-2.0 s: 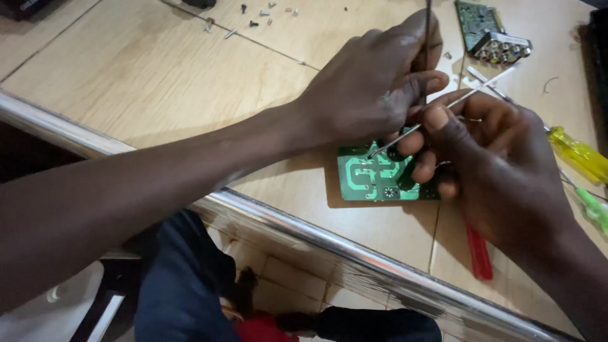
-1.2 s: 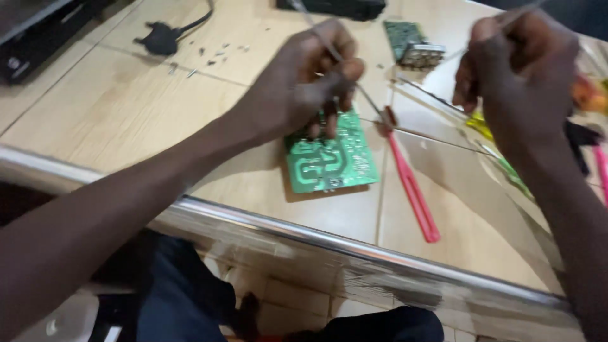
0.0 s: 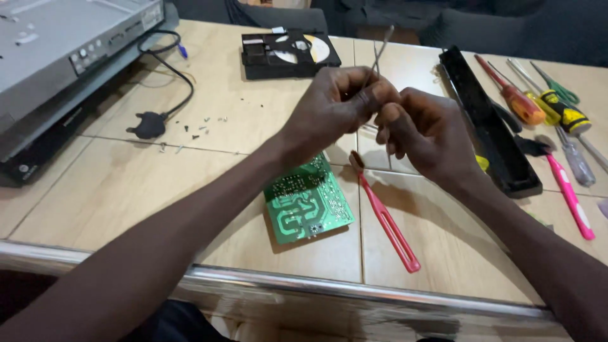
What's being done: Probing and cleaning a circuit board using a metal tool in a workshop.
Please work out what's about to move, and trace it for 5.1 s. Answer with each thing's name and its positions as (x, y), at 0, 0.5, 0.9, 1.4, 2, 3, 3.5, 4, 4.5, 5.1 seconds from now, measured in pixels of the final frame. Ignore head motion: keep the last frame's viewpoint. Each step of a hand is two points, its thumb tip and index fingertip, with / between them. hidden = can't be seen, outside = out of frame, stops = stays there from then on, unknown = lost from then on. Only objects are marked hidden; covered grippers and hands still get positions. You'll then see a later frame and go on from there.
thin dark metal probe: (374, 81) (391, 137) (370, 118) (355, 116) (353, 124) (354, 129) (355, 130) (352, 121) (342, 124) (329, 107)
thin silver metal probe: (378, 62) (420, 90) (428, 113) (447, 154) (427, 171) (423, 179) (416, 199) (440, 157) (421, 126) (351, 167)
left hand: (391, 87)/(394, 106) (402, 128)/(402, 141) (381, 113)/(372, 124) (362, 105)/(361, 107) (360, 110)/(359, 117) (360, 117)/(359, 132) (348, 118)/(360, 130) (340, 122)/(357, 127) (350, 97)/(348, 126) (326, 108)/(319, 113)
right hand: (386, 107)/(384, 128) (427, 67)/(411, 71) (405, 102)/(457, 115) (396, 138)/(414, 146) (375, 168)/(378, 165) (378, 170)/(377, 168) (366, 184)/(372, 185) (402, 150)/(393, 145) (406, 130)/(399, 156) (302, 179)/(315, 175)

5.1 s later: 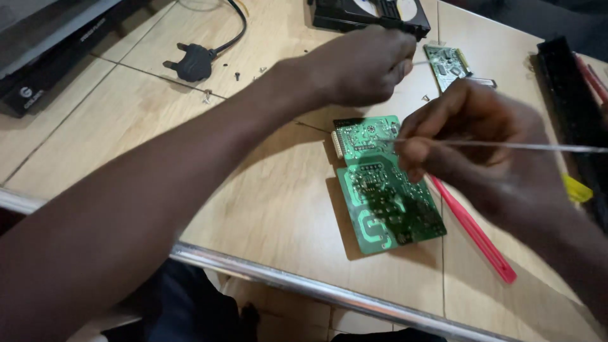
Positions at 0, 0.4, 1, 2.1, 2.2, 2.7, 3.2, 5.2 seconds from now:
thin dark metal probe: (414, 65) (414, 80) stops
thin silver metal probe: (489, 145) (452, 201) (455, 206) (447, 202) (442, 201) (436, 198) (434, 195) (462, 192)
left hand: (411, 65)/(398, 70) (411, 83)/(395, 85) (410, 82)/(391, 83) (411, 83)/(391, 85) (411, 83)/(393, 83) (410, 82)/(393, 83) (412, 83)/(394, 85) (412, 84)/(393, 88)
right hand: (405, 148)/(422, 147) (381, 182)/(411, 190) (381, 181)/(412, 192) (377, 187)/(409, 197) (378, 191)/(405, 202) (388, 185)/(406, 201) (384, 186)/(417, 201) (436, 167)/(474, 181)

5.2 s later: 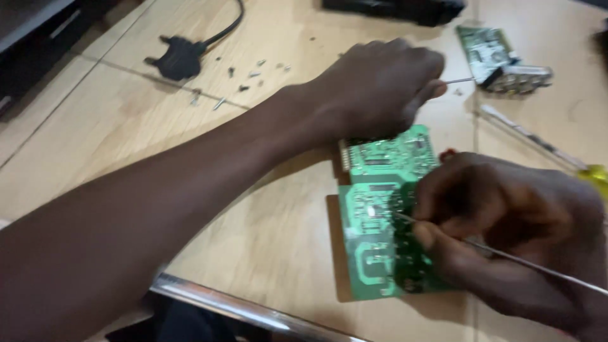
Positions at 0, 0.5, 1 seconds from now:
thin dark metal probe: (448, 82) (455, 90) (453, 96)
thin silver metal probe: (502, 254) (491, 265) (485, 272)
left hand: (443, 88)/(419, 90) (447, 96)/(424, 91) (445, 103)/(422, 95)

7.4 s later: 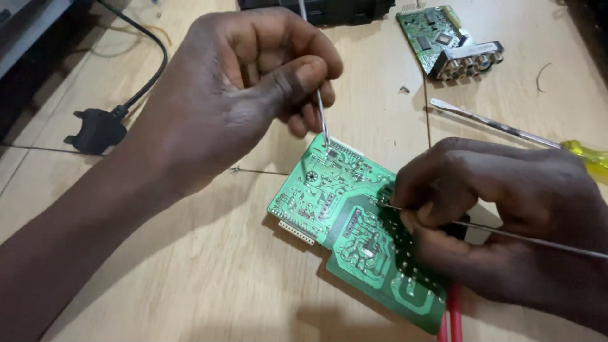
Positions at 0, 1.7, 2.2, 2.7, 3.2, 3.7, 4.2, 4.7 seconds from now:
thin dark metal probe: (313, 62) (308, 114) (316, 116) (323, 125) (326, 130) (338, 135) (336, 139) (338, 150)
thin silver metal probe: (494, 231) hidden (466, 202) (462, 224) (414, 242) (444, 218) (461, 188) (451, 186)
left hand: (331, 63)/(339, 73) (314, 75)/(333, 141) (326, 86)/(338, 141) (343, 96)/(346, 143) (356, 100)/(353, 144) (364, 112)/(357, 147) (382, 120)/(369, 148) (380, 123)/(367, 147)

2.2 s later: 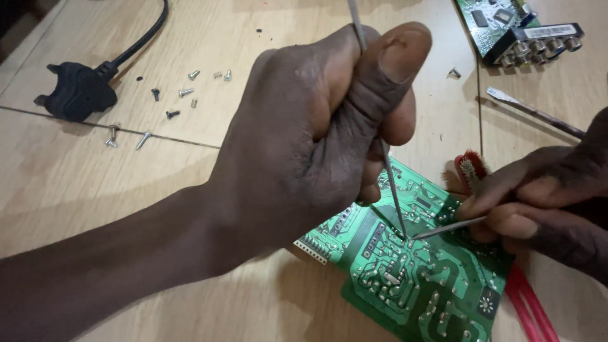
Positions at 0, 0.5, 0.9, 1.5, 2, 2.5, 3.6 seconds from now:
thin dark metal probe: (374, 105) (380, 118) (381, 124) (396, 132) (390, 137) (387, 150) (402, 152)
thin silver metal probe: (508, 214) (505, 242) (445, 256) (484, 232) (521, 205) (509, 201) (529, 225)
left hand: (407, 63)/(392, 140) (426, 81)/(402, 142) (441, 88)/(411, 145) (446, 106)/(415, 149) (468, 119)/(431, 152) (459, 122)/(426, 150) (488, 154)/(455, 164)
right hand: (525, 194)/(474, 207) (520, 238)/(477, 232) (503, 280)/(462, 240) (559, 220)/(479, 223) (486, 224)/(552, 200) (472, 223)/(534, 195) (506, 241)/(564, 211)

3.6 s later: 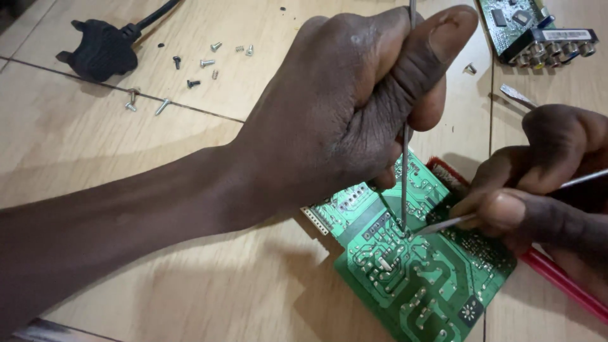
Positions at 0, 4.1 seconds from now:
thin dark metal probe: (408, 114) (376, 186)
thin silver metal probe: (518, 199) (507, 272)
left hand: (493, 116)/(458, 128) (370, 154)/(374, 151)
right hand: (494, 214)/(551, 188) (425, 296)/(446, 267)

